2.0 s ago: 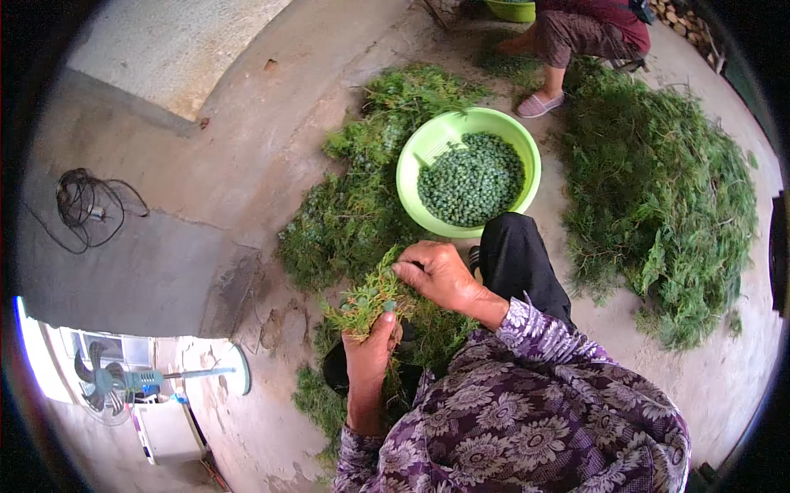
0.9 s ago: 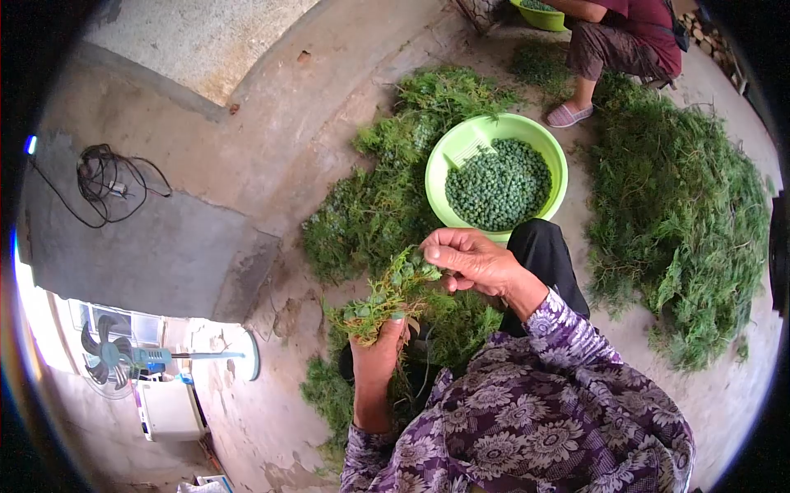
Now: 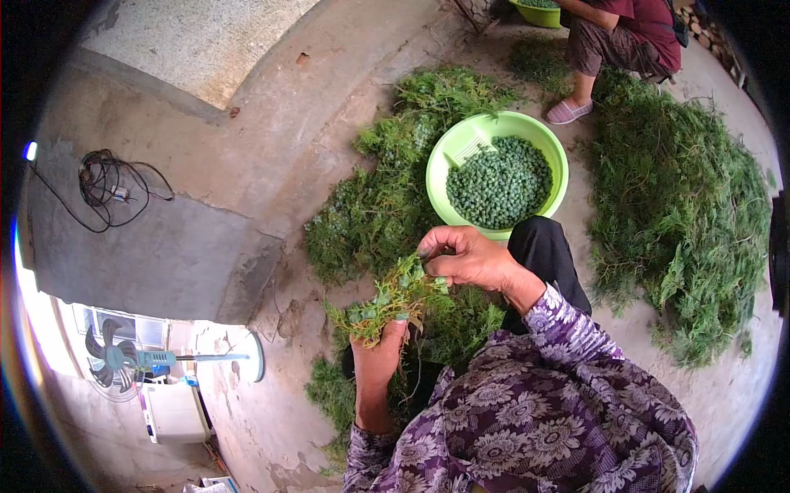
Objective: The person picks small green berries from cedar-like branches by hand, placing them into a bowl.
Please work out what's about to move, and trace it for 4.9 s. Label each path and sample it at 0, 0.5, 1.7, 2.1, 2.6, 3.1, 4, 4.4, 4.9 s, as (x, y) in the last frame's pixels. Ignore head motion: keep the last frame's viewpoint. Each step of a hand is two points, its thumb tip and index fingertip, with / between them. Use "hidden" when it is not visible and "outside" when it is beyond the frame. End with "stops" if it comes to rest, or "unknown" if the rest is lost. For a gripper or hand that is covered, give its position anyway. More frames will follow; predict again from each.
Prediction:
cedar branch with green berries: (390, 301) (378, 308) (367, 293) (367, 292) (368, 290) (370, 288) (369, 288) (371, 290) (375, 291)
left hand: (399, 314)/(401, 315) (384, 323)/(383, 320) (382, 310)/(386, 305) (385, 310)/(382, 304) (382, 312)/(383, 312) (382, 305)/(387, 310) (384, 301)/(380, 298) (387, 303)/(378, 296) (388, 302)/(383, 301)
right hand: (429, 269)/(424, 261) (465, 210)/(468, 206) (414, 270)/(406, 249) (419, 264)/(421, 249) (421, 255)/(414, 247) (398, 270)/(388, 250) (427, 247)/(428, 240) (411, 258)/(426, 261) (414, 248)/(414, 244)

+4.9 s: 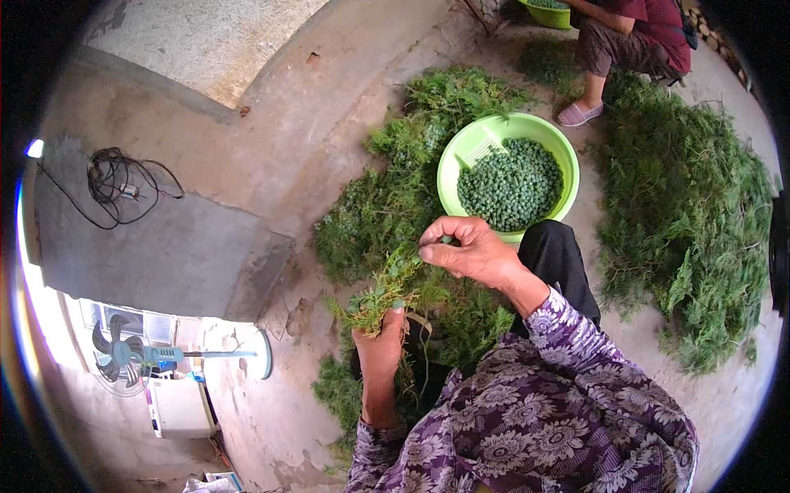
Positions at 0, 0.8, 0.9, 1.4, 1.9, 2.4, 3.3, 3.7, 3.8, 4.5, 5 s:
left hand: (399, 305)/(393, 304) (407, 309)/(398, 301) (403, 311)/(395, 304) (414, 304)/(406, 296) (414, 308)/(408, 302) (409, 308)/(400, 301) (406, 312)/(404, 308) (407, 314)/(407, 305) (409, 309)/(414, 303) (398, 308)/(407, 303) (413, 300)/(410, 296)
right hand: (426, 253)/(425, 248) (461, 204)/(458, 205) (478, 166)/(477, 169) (428, 258)/(430, 247) (429, 283)/(429, 267) (471, 201)/(469, 198) (469, 195)/(473, 184) (486, 171)/(495, 157) (456, 230)/(442, 202) (433, 268)/(426, 261) (425, 247)/(414, 238)

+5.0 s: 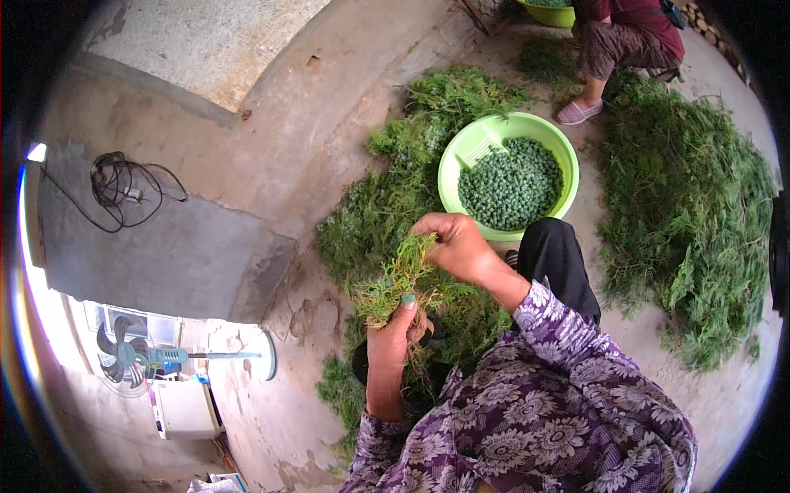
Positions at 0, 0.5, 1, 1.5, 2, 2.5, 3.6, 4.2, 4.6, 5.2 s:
cedar branch with green berries: (395, 283) (386, 281) (390, 282) (368, 275) (387, 281) (391, 280) (409, 270) (437, 270) (431, 267) (375, 247)
left hand: (411, 297)/(409, 294) (398, 293)/(399, 292) (411, 299)/(409, 294) (384, 293)/(384, 291) (401, 299)/(401, 303) (409, 308)/(406, 304) (410, 297)/(403, 280) (417, 288)/(415, 282) (414, 279)/(409, 271) (390, 265)/(386, 258)
right hand: (423, 245)/(412, 237) (478, 171)/(488, 150) (409, 295)/(422, 281) (420, 309)/(421, 302) (418, 264)/(422, 268) (419, 309)/(415, 279) (419, 304)/(415, 282) (451, 291)/(443, 267) (436, 306)/(437, 301) (458, 173)/(462, 148)

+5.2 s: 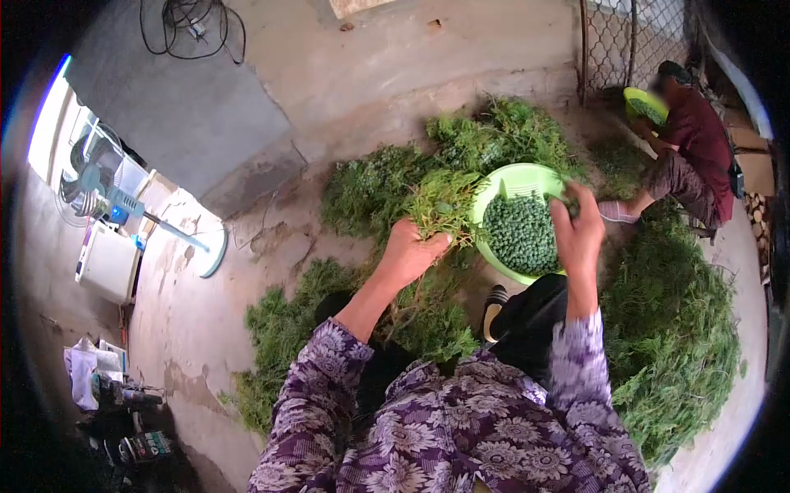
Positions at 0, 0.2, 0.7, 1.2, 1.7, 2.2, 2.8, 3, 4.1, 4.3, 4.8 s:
cedar branch with green berries: (442, 212) (445, 220) (452, 233) (457, 240) (463, 240) (456, 242) (458, 241) (445, 247) (460, 245) (465, 254) (473, 272)
left hand: (447, 236)/(444, 228) (452, 247)/(450, 242) (466, 264)/(465, 248) (462, 278)/(464, 252) (468, 278)/(470, 260) (460, 283)/(461, 271) (461, 276)/(460, 261) (448, 277)/(443, 260) (453, 271)/(460, 260) (453, 274)/(457, 255) (446, 271)/(457, 263)
right hand: (559, 200)/(572, 184) (562, 214)/(571, 202) (472, 265)/(481, 242) (474, 272)/(481, 251) (483, 277)/(495, 265) (477, 275)/(484, 268) (483, 270)/(487, 264) (526, 244)/(531, 237) (477, 285)/(488, 273) (466, 308)/(472, 299) (578, 230)/(589, 213)

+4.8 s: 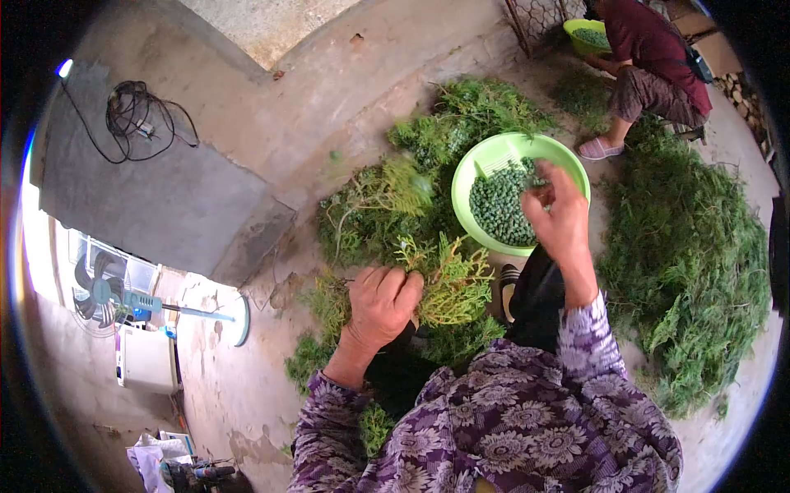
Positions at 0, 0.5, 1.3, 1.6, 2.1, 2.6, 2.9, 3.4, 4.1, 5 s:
cedar branch with green berries: (434, 279) (454, 301) (361, 249) (362, 243) (380, 247) (389, 253) (380, 254) (400, 257) (403, 261) (360, 279)
left hand: (410, 286)/(414, 276) (440, 311)/(446, 301) (371, 266)/(361, 254) (366, 257)/(367, 256) (387, 270)/(391, 252) (398, 276)/(401, 258) (396, 262)/(378, 249) (407, 271)/(396, 257) (398, 266)/(390, 255) (378, 299)/(377, 268)
right hand: (534, 196)/(540, 174) (456, 276)/(447, 252) (506, 236)/(504, 230) (453, 259)/(436, 263) (437, 290)/(442, 290) (434, 297)/(434, 285) (449, 280)/(450, 264) (432, 300)/(434, 268) (424, 320)/(430, 308) (415, 300)/(420, 293)

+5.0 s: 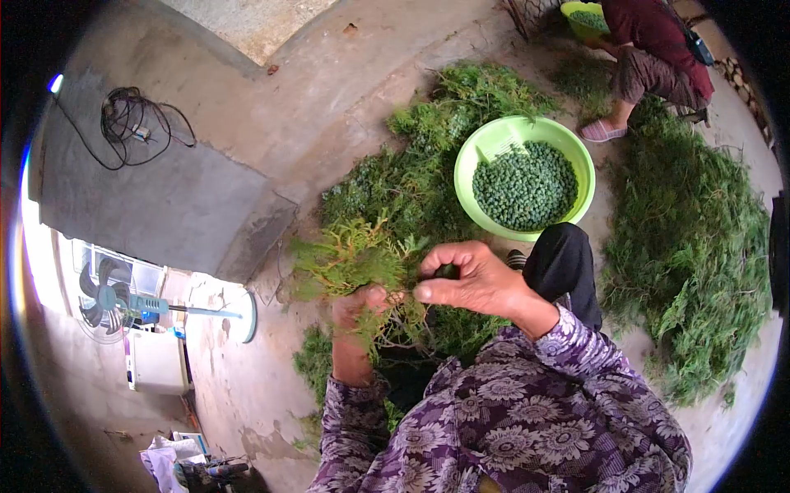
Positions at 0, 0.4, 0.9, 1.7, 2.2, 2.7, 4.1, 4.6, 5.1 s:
cedar branch with green berries: (360, 271) (384, 286) (370, 297) (373, 298) (365, 299) (336, 271) (288, 286) hidden hidden
left hand: (380, 292)/(377, 259) (405, 312)/(406, 274) (381, 326)/(388, 288) (385, 326)/(383, 285) (378, 300)/(400, 286) (314, 254)/(323, 255) (282, 296)/(276, 291) (292, 399)/(290, 401) (342, 263)/(341, 261)
right hand: (417, 292)/(422, 284) (440, 305)/(437, 300) (501, 238)/(489, 220) (441, 290)/(432, 286) (477, 221)/(483, 220) (526, 158)/(538, 140) (459, 287)/(455, 280) (471, 273)/(468, 278) (445, 233)/(445, 234)

